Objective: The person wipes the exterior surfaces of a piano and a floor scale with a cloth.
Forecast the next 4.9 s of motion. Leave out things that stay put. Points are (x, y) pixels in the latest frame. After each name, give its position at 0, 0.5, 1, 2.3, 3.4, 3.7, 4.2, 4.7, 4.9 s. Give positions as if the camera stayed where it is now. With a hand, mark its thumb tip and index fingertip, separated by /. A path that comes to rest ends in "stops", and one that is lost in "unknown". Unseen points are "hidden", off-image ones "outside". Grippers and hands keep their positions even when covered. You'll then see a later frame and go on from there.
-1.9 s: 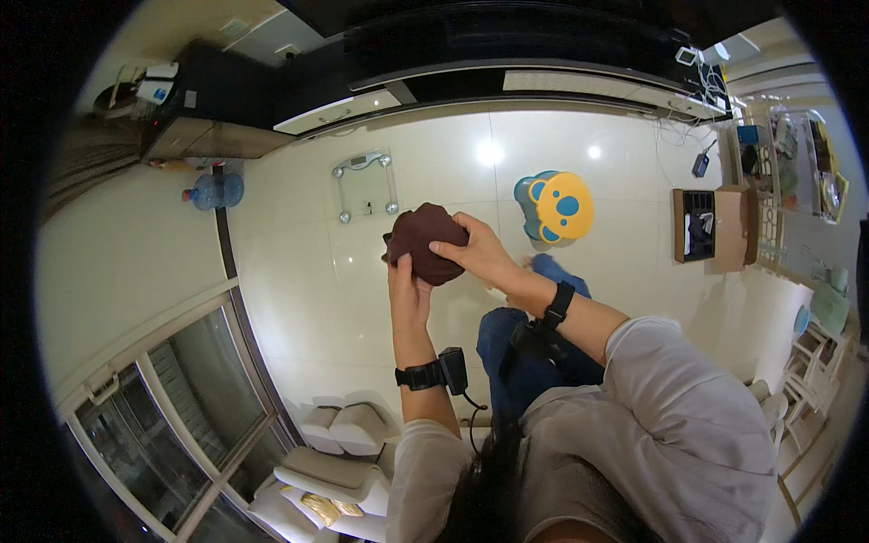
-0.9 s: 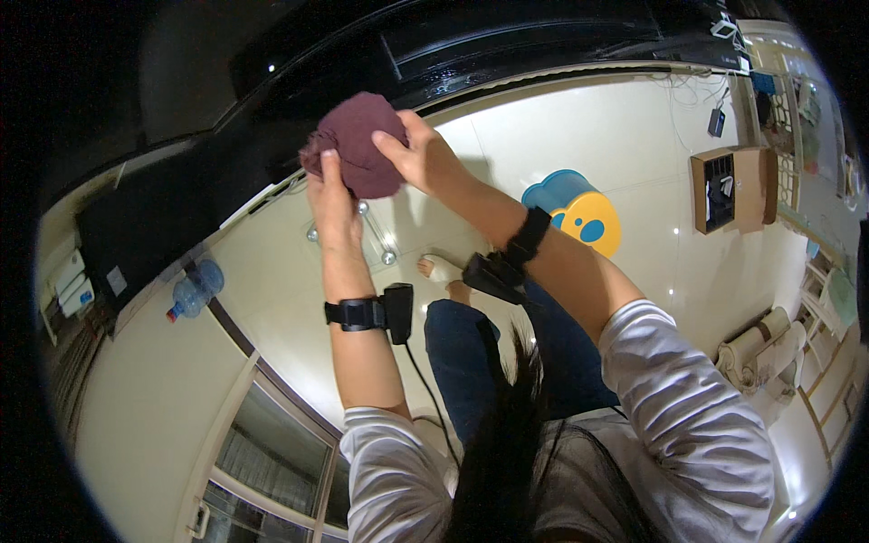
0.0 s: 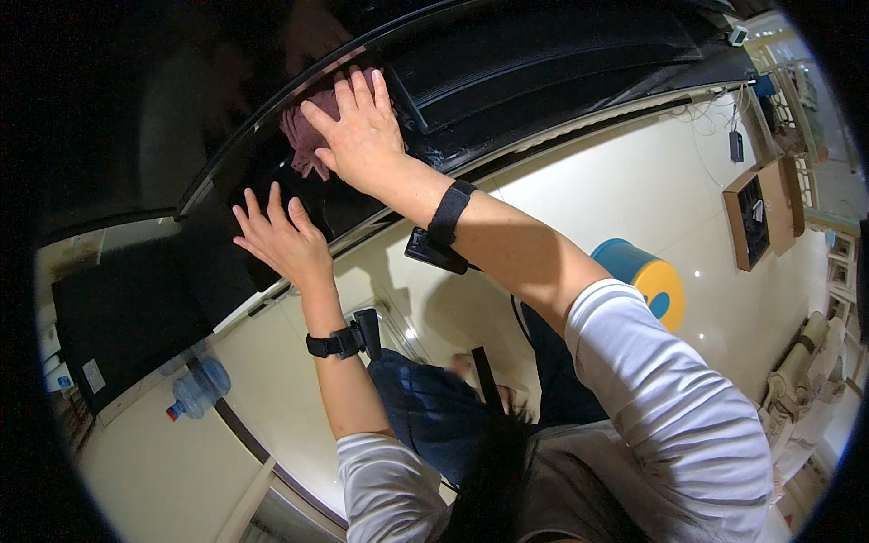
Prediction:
maroon cloth: (330, 125) (365, 159) (328, 154) (363, 128) (298, 123) (300, 106) (256, 153) (231, 178) (226, 179)
left hand: (291, 197)/(270, 185) (290, 195)/(264, 182) (286, 202)/(259, 187) (288, 206)/(257, 185) (250, 244)/(229, 219) (243, 235)/(224, 213) (238, 233)/(218, 223) (236, 240)/(217, 229) (236, 241)/(215, 230)
right hand: (320, 148)/(306, 104) (370, 193)/(353, 152) (341, 176)/(318, 158) (372, 162)/(349, 132) (300, 156)/(283, 128) (291, 128)/(286, 95) (261, 168)/(247, 143) (247, 185)/(224, 173) (247, 188)/(223, 176)

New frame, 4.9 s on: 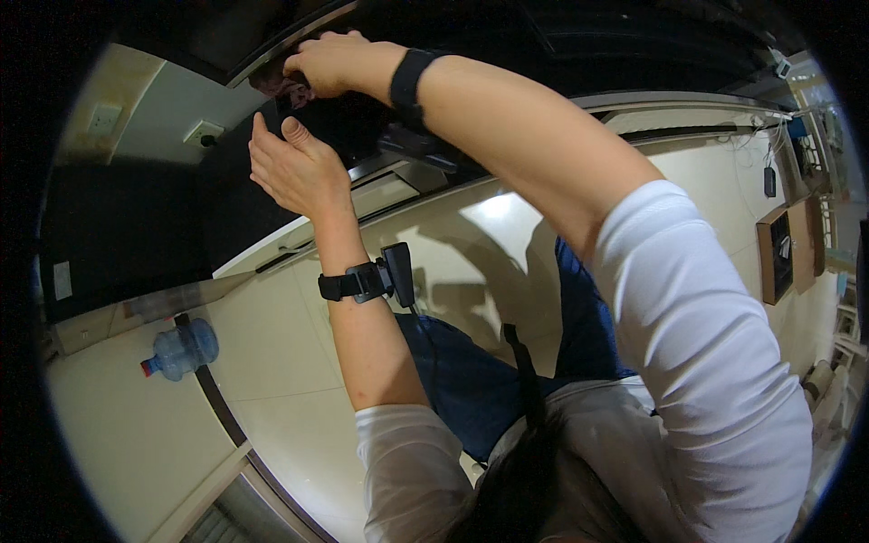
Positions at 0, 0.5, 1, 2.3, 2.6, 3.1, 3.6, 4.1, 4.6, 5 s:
maroon cloth: (285, 81) (403, 51) (352, 97) (453, 43) (438, 37) (314, 124) (431, 29) (408, 80) (430, 70) (537, 76)
left hand: (292, 116)/(260, 118) (290, 118)/(255, 120) (282, 126)/(254, 120) (293, 142)/(259, 110) (284, 150)/(254, 114) (240, 184)/(247, 129) (314, 137)/(286, 114) (246, 183)/(244, 148) (280, 150)/(245, 99) outside
right hand: (307, 96)/(282, 79) (431, 85)/(409, 65) (359, 132)/(342, 88) (446, 67)/(462, 36) (444, 45)/(458, 18) (302, 174)/(290, 149) (439, 50)/(450, 29) (393, 108)/(394, 91) (427, 90)/(433, 71) (545, 103)/(554, 76)

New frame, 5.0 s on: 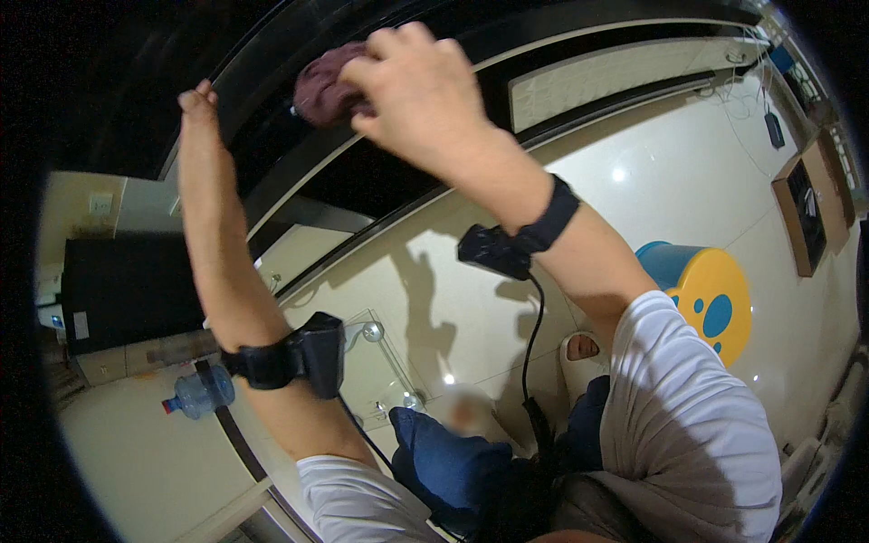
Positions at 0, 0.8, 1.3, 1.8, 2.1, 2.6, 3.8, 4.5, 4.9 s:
maroon cloth: (342, 86) (472, 36) (248, 186) (240, 216) (294, 164) (449, 56) (458, 113) (461, 126) (397, 142)
left hand: (177, 92)/(202, 79) (180, 243)/(187, 212) (181, 269)/(186, 238) (211, 258)/(222, 235) (268, 205)/(222, 220) (351, 146)/(273, 144) (421, 198)/(398, 176) (425, 227)/(399, 207) (425, 227)/(401, 211)
right hand: (369, 108)/(363, 76) (468, 69)/(453, 11) (265, 212)/(234, 198) (251, 248)/(230, 248) (310, 195)/(285, 195) (472, 83)/(449, 72) (456, 135)/(462, 96) (440, 126)/(441, 94) (393, 162)/(381, 145)

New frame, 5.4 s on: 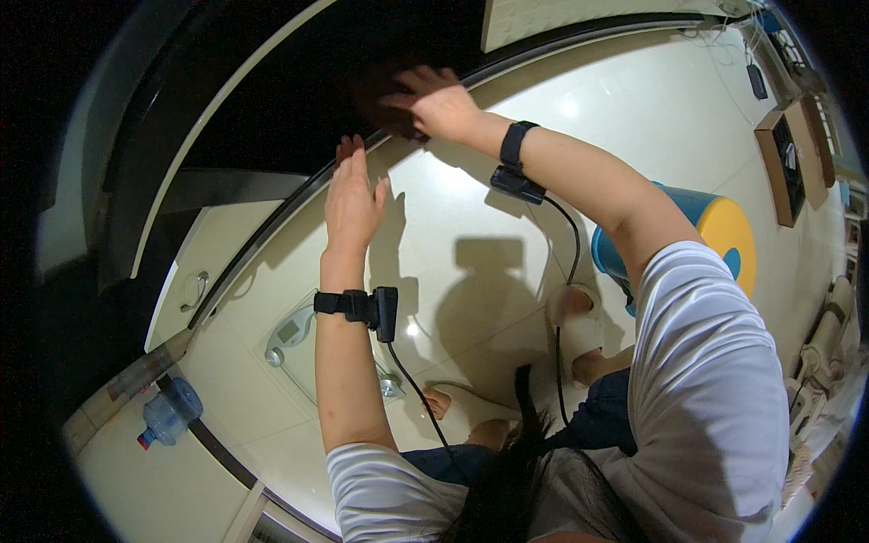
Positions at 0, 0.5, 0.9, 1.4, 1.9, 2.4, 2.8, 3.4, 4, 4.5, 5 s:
maroon cloth: (394, 98) (438, 89) (495, 64) (425, 103) (333, 173) (300, 182) (239, 196) (242, 192) (303, 194) (313, 191) (389, 137)
left hand: (382, 181)/(359, 143) (395, 172)/(374, 131) (396, 175)/(371, 142) (362, 195)/(339, 174) (331, 212)/(332, 210) (280, 200)/(273, 198) (218, 204)/(204, 207) (239, 201)/(208, 208) (306, 197)/(282, 204) (317, 198)/(295, 207) (396, 147)/(367, 150)
right hand: (418, 118)/(384, 98) (451, 119)/(439, 92) (486, 80)/(515, 52) (403, 134)/(432, 104) (323, 207)/(339, 164) (305, 211)/(310, 171) (259, 218)/(253, 165) (272, 210)/(255, 165) (334, 210)/(320, 175) (344, 206)/(330, 175) (410, 161)/(403, 127)

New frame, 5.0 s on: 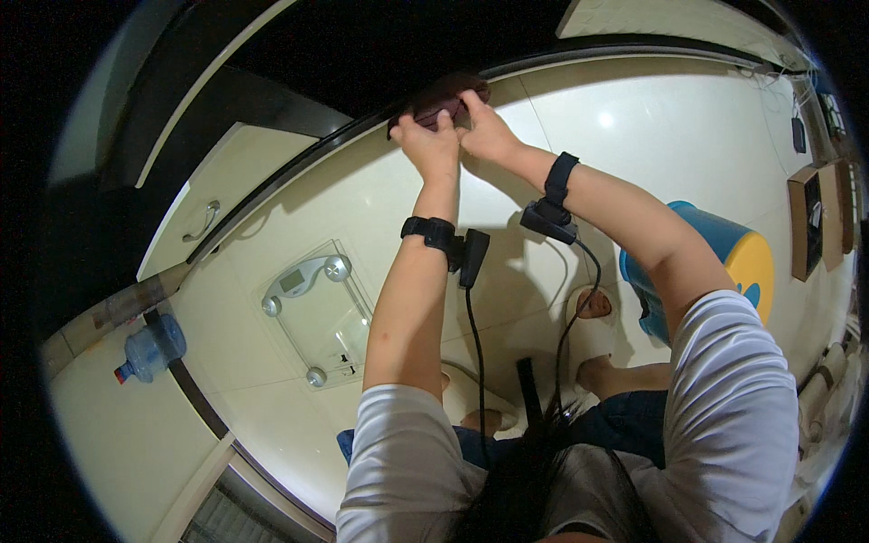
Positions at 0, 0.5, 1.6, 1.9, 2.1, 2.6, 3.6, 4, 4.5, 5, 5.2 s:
maroon cloth: (437, 102) (427, 107) (514, 74) (567, 63) (550, 68) (466, 90) (633, 43) (591, 44) (474, 65) (444, 77) (432, 82)
left hand: (443, 112)/(411, 110) (419, 120)/(396, 114) (506, 87)/(486, 81) (560, 86)/(543, 71) (538, 83)/(518, 71) (439, 106)/(436, 101) (560, 96)/(558, 83) (491, 88)/(491, 78) (426, 107)/(433, 105) (397, 94)/(423, 99) (398, 99)/(424, 103)
right hand: (454, 130)/(452, 95) (436, 126)/(440, 98) (523, 78)/(531, 62) (560, 67)/(583, 60) (541, 69)/(563, 62) (444, 95)/(477, 85) (616, 38)/(641, 35) (559, 52)/(584, 43) (440, 94)/(462, 70) (405, 102)/(430, 79) (404, 109)/(416, 84)

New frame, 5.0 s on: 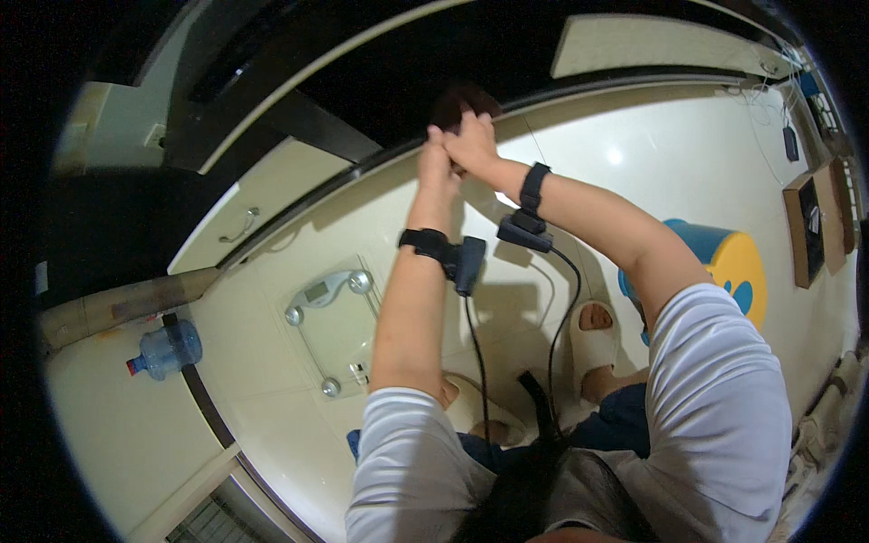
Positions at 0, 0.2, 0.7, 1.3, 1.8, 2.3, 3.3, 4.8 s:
maroon cloth: (463, 113) (453, 118) (323, 174) outside (169, 148) (281, 34) outside outside
left hand: (423, 126)/(445, 132) (424, 131)/(446, 136) (315, 188)/(310, 179) (358, 15)/outside (161, 146)/(148, 140) (279, 29)/outside outside outside
right hand: (430, 133)/(451, 115) (429, 140)/(439, 119) (337, 212)/(312, 177) (375, 25)/outside (345, 14)/outside outside outside outside

